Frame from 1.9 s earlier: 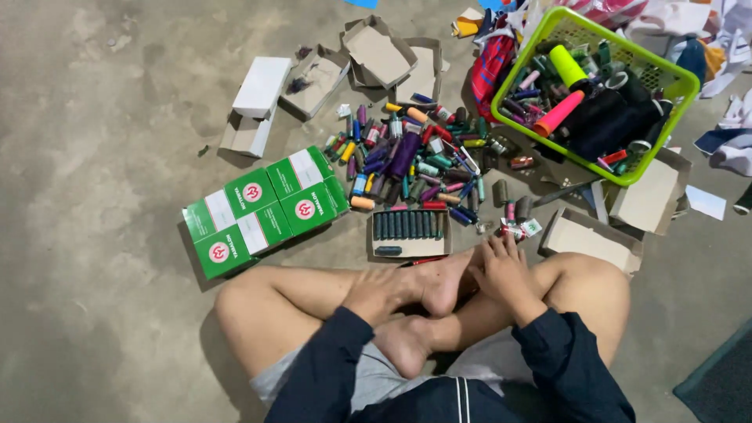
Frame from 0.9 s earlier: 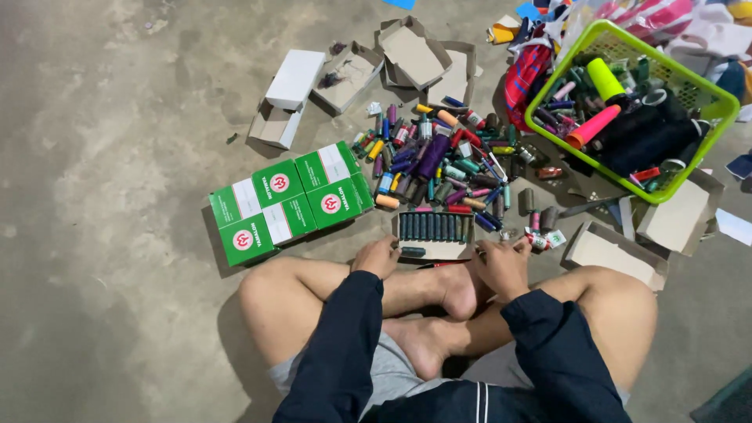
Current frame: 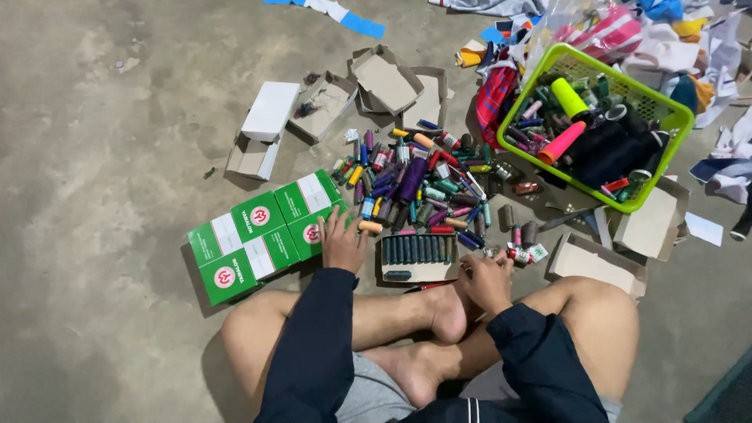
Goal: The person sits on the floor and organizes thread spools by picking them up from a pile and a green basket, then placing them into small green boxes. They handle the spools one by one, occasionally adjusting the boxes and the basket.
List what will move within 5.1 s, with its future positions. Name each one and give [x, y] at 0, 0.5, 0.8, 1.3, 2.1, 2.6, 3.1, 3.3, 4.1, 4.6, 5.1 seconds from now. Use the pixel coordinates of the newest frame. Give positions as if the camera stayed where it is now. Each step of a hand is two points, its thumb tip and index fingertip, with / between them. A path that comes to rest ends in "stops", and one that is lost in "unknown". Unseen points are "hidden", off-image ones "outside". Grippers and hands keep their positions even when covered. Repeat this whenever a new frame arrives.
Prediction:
green Yamalon box lid: [424, 100] [424, 100] [424, 100] [428, 94] [434, 115] [462, 171] [480, 178] [467, 184] [467, 196] [457, 196] [462, 182]
empty brown cardboard tray: [385, 80] [385, 80] [385, 80] [385, 80] [384, 91] [408, 101] stops
empty brown cardboard tray: [368, 96] [368, 96] [368, 96] [368, 96] [368, 76] stops
left hand: [365, 234]/[359, 221] [373, 237]/[371, 232] [398, 213]/[398, 206] [424, 132]/[426, 127] [436, 163]/[448, 159] [441, 189]/[442, 189] [472, 211]/[466, 210] [484, 210]/[476, 210] [473, 221]/[464, 227] [466, 217]/[461, 221] [476, 219]/[468, 238]
right hand: [460, 272]/[462, 263] [465, 267]/[465, 256] [470, 257]/[472, 250] [475, 239]/[471, 240] [475, 231]/[471, 236] [496, 214]/[490, 215] [467, 229]/[485, 201] [474, 225]/[476, 212] [480, 227]/[481, 217] [476, 230]/[479, 214] [489, 228]/[478, 210]

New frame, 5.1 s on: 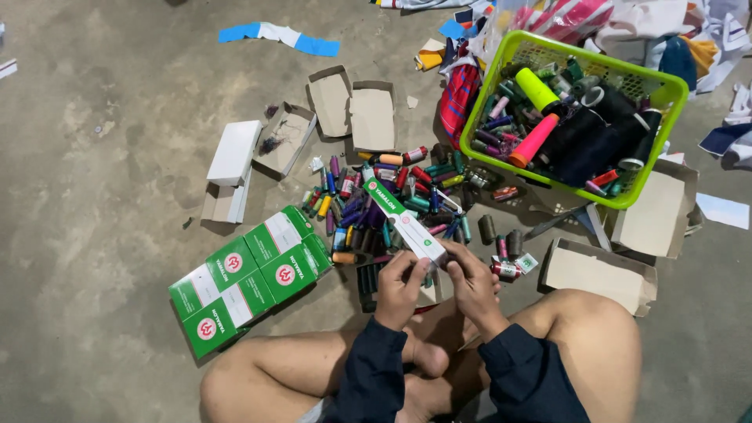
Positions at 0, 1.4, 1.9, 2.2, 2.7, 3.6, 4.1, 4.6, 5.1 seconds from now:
green Yamalon box lid: [403, 220] [416, 315] [414, 376] [461, 337] [485, 305] [403, 312] [390, 290] [395, 278] [399, 286]
white cardboard box tray: [399, 237] [363, 300] [364, 303] [374, 299] [410, 204] [374, 148] stops
left hand: [426, 255]/[423, 277] [337, 347]/[343, 345] [340, 345]/[342, 344] [353, 343]/[355, 341] [384, 271]/[388, 272] [370, 311]/[375, 297] [355, 301]/[354, 284] [363, 292]/[348, 278] [373, 298]/[358, 289]
right hand: [446, 261]/[437, 239] [477, 403]/[459, 317] outside/[470, 394] [503, 400]/[508, 352] [531, 353]/[516, 328] [426, 354]/[427, 299] [445, 308]/[444, 283] [436, 290]/[440, 266] [434, 295]/[439, 273]

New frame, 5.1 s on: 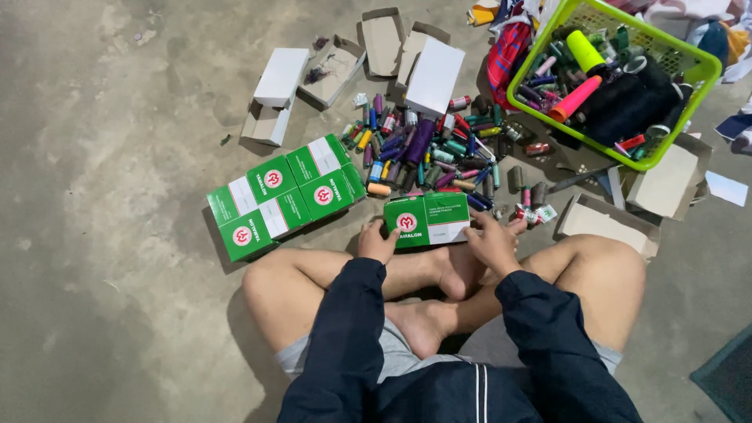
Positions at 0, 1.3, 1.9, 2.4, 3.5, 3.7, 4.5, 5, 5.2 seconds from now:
left hand: [399, 229]/[383, 222] [399, 228]/[386, 216] [397, 225]/[382, 214] [402, 229]/[389, 215] [399, 232]/[386, 203] stops
right hand: [462, 227]/[468, 209] [459, 227]/[465, 218] [456, 221]/[462, 211] [460, 221]/[466, 212] [455, 227]/[464, 208] [448, 225]/[456, 206] [453, 215]/[459, 201] [469, 264]/[477, 275] [484, 320]/[493, 318]

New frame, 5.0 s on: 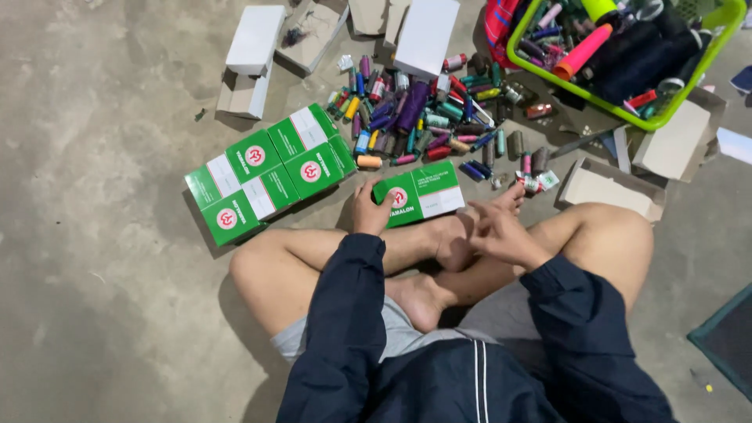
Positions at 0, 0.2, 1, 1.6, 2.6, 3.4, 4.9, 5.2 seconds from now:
green Yamalon box lid: [418, 194] [417, 196] [419, 195] [423, 198] [426, 189] [424, 193] [419, 171] [405, 188]
cardboard tray of dark green spools: [418, 196] [417, 198] [419, 197] [423, 200] [426, 192] [424, 195] [419, 173] [406, 191]
left hand: [394, 195]/[382, 180] [394, 197]/[381, 181] [392, 199]/[380, 181] [389, 193]/[382, 181] [392, 193]/[385, 186] [397, 197]/[386, 188] [376, 176]/[369, 173] [374, 186]/[370, 175]
right hand: [470, 236]/[478, 247] [486, 293]/[495, 290] [450, 286]/[446, 247] [445, 189]/[449, 159] [421, 222]/[422, 191] [440, 199]/[443, 178] [453, 180]/[456, 168] [446, 190]/[461, 158]

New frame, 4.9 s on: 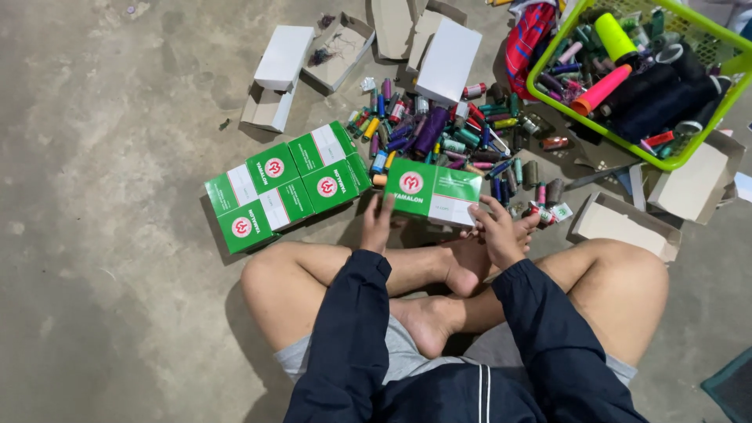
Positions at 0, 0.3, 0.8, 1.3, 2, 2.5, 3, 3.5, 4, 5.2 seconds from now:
green Yamalon box lid: [434, 193] [420, 209] [406, 181] [379, 152] [373, 151] [358, 157] [351, 160] [350, 160] [342, 155] [343, 159]
cardboard tray of dark green spools: [434, 195] [420, 211] [406, 183] [379, 154] [373, 153] [358, 159] [352, 162] [351, 162] [342, 157] [342, 161]
closed green Yamalon box: [239, 208] [239, 208] [239, 208] [239, 208] [223, 216] [216, 219] stops
closed green Yamalon box: [280, 187] [280, 187] [280, 187] [280, 187] [267, 194] [259, 196] stops
closed green Yamalon box: [322, 167] [322, 167] [322, 167] [323, 167] [310, 173] [301, 176] stops
left hand: [392, 195]/[384, 192] [390, 205]/[386, 194] [350, 191]/[334, 169] [358, 202]/[348, 164] [348, 202]/[331, 158] [338, 197]/[323, 166] [325, 189]/[318, 166] [329, 185]/[322, 172] [326, 174]/[294, 159] [429, 218]/[425, 214]
right hand: [468, 205]/[471, 193] [460, 214]/[477, 183] [423, 194]/[424, 178] [395, 163]/[405, 146] [390, 162]/[397, 143] [375, 169]/[380, 147] [365, 175]/[374, 153] [364, 173]/[374, 154] [354, 178]/[354, 146] [494, 218]/[503, 197]

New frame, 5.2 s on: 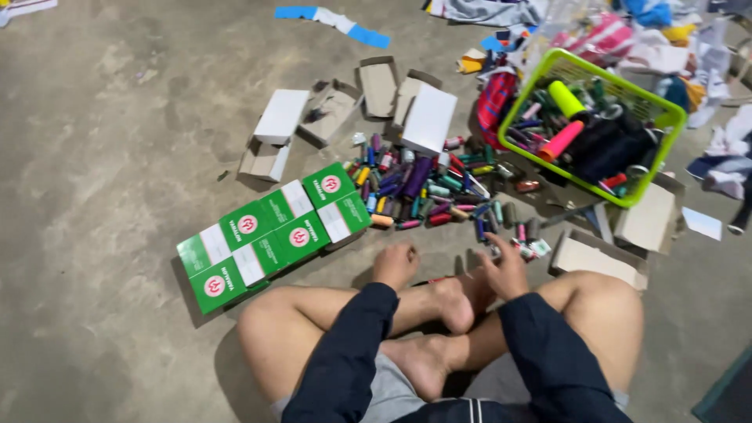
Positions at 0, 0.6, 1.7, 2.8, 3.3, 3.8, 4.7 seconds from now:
red thread snips: [435, 281] [453, 269] [472, 235] hidden [452, 239] stops
left hand: [418, 257]/[414, 253] [448, 270]/[441, 271] [429, 250]/[427, 236] [506, 304]/[503, 272] [537, 315]/[546, 294] [467, 251]/[463, 245] [511, 343]/[508, 336]
right hand: [479, 254]/[485, 234] [465, 262]/[468, 246] [486, 238]/[483, 235] [516, 298]/[481, 278] [602, 404]/[592, 356] [639, 411]/[621, 382] [598, 239]/[603, 233]

